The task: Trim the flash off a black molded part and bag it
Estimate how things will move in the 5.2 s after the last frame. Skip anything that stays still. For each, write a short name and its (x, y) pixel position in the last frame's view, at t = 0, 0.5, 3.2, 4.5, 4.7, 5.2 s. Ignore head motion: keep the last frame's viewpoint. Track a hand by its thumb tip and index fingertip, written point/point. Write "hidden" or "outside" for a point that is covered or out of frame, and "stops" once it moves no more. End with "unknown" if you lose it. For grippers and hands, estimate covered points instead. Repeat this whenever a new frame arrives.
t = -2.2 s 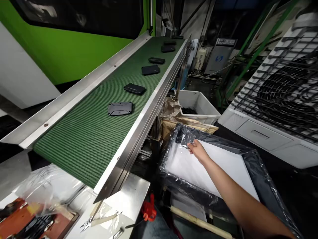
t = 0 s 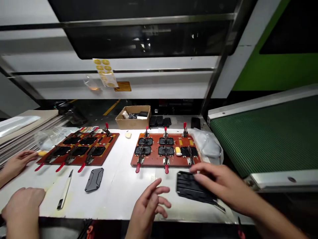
black molded part: (166, 141) (166, 141) (166, 141) (165, 142) (165, 142) (172, 209)
black molded part: (195, 187) (176, 177) (188, 142) stops
left hand: (156, 191)/(158, 181) (172, 170)/(163, 163) (163, 143)/(163, 142) (155, 183)/(158, 184) (152, 182)/(156, 182) (173, 200)/(165, 184)
right hand: (206, 165)/(199, 161) (196, 183)/(188, 182) (180, 155)/(176, 154) (167, 142)/(170, 142) (167, 141)/(169, 142) (203, 200)/(197, 193)

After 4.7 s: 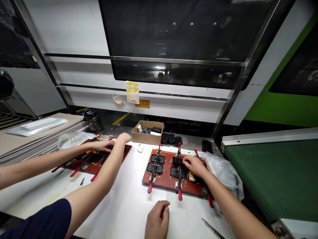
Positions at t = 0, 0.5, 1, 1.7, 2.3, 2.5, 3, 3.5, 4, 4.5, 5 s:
black molded part: (179, 162) outside outside outside (166, 237) outside (182, 233) (187, 217) outside outside outside
cream-handled flush cutters: (237, 214) (237, 214) (234, 219) outside (230, 228) (231, 211) (235, 217) stops
slim metal utility knife: (213, 229) (213, 229) (213, 229) (213, 229) (213, 229) (213, 229) outside outside outside outside outside
left hand: (168, 206)/(171, 207) (194, 232)/(180, 210) outside/(181, 221) outside/(171, 220) (167, 234)/(165, 214) outside/(177, 227) unknown
right hand: (183, 161)/(184, 163) outside/(218, 229) (239, 228)/(229, 214) outside (230, 234)/(222, 218) (229, 219)/(226, 207) unknown

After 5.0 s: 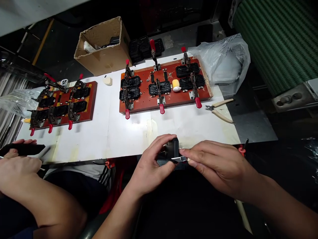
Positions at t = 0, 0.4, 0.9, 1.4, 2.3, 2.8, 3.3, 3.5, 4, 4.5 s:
black molded part: (173, 150) (178, 160) (181, 163) (180, 159) (170, 149) (177, 151) (169, 149) (170, 150) (176, 157) (178, 159)
slim metal utility knife: (181, 159) (195, 131) (204, 138) (200, 146) (194, 158) (197, 149) (185, 157) (183, 159) (188, 146) (198, 140)
left hand: (175, 160)/(177, 138) (182, 170)/(185, 145) (185, 174)/(188, 148) (185, 171)/(187, 146) (173, 149)/(162, 132) (184, 168)/(179, 135) (175, 161)/(174, 135) (175, 162)/(175, 137) (182, 171)/(183, 143) (187, 172)/(186, 143)
right hand: (194, 164)/(179, 152) (202, 137)/(192, 129) (193, 148)/(190, 137) (185, 144)/(193, 154) (183, 163)/(177, 153) (179, 152)/(179, 153) (199, 161)/(183, 149) (195, 162)/(180, 152) (198, 148)/(185, 139) (193, 149)/(188, 141)

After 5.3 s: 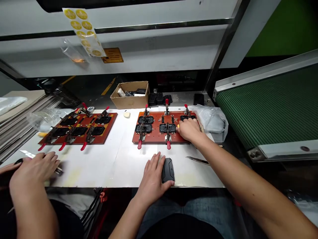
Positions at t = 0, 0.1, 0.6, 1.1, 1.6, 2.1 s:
small yellow and white tool: (178, 127) (178, 129) (178, 177) (175, 171) (175, 163) (174, 158)
left hand: (170, 180)/(166, 157) (171, 183)/(167, 160) (175, 185)/(168, 161) (175, 183)/(168, 160) stops
right hand: (178, 126)/(180, 125) (180, 129)/(181, 127) (176, 177)/(170, 172) (178, 174)/(171, 170) (172, 166)/(173, 164) (171, 163)/(173, 161)

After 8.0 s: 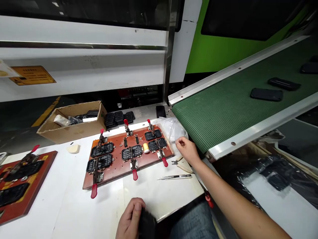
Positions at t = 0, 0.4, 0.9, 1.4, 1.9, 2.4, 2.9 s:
black molded part: (147, 224) outside outside outside (140, 220) (153, 215) (153, 215)
small clear plastic bag: (175, 136) (160, 200) (146, 204) (146, 211) (141, 211) (154, 212) (150, 215)
left hand: (141, 201)/(144, 215) (158, 205)/(162, 209) (151, 214)/(146, 208) (137, 218)/(142, 220) (128, 226)/(130, 220) (151, 233)/(151, 206) (149, 220)/(142, 213)
right hand: (177, 144)/(176, 146) (165, 221)/(162, 222) (162, 210)/(167, 212) (162, 206)/(161, 207) (157, 231)/(148, 228) (160, 236)/(151, 233) (158, 238)/(157, 234)

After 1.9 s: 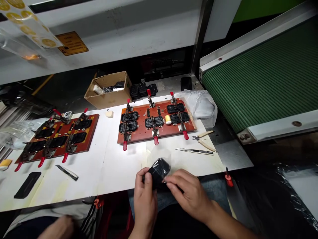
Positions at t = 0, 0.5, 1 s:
black molded part: (159, 172) (170, 171) (170, 170)
small clear plastic bag: (160, 166) (171, 169) (168, 170)
left hand: (149, 173)/(151, 170) (167, 182)/(169, 165) (166, 173)/(160, 167)
right hand: (173, 183)/(165, 178) (176, 186)/(168, 182) (174, 187)/(173, 184)

